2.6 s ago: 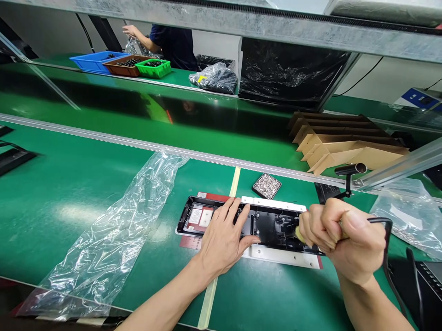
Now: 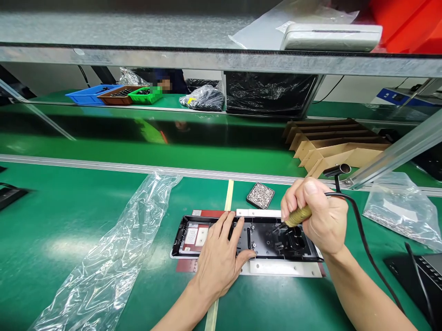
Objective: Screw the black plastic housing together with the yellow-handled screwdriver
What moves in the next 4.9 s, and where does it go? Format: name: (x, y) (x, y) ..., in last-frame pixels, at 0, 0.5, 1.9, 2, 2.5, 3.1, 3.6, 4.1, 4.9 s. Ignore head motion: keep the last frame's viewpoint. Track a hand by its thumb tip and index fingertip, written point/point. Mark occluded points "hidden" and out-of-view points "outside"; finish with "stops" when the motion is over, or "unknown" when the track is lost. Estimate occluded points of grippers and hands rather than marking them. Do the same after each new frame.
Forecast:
yellow-handled corded screwdriver: (298, 216) (295, 214) (301, 215) (302, 215) (303, 213) (303, 209) stops
left hand: (254, 250)/(243, 218) (251, 249)/(243, 218) (322, 186)/(326, 188) (323, 186)/(329, 188) (320, 189)/(330, 193) (314, 186)/(329, 189) (318, 186)/(328, 193) (319, 187)/(329, 193) (319, 186)/(325, 192)
right hand: (307, 183)/(302, 205) (305, 178)/(301, 204) (330, 181)/(303, 215) (331, 180)/(304, 214) (331, 186)/(302, 214) (328, 184)/(300, 214) (329, 184)/(302, 214) (331, 182)/(303, 213) (331, 180)/(304, 214)

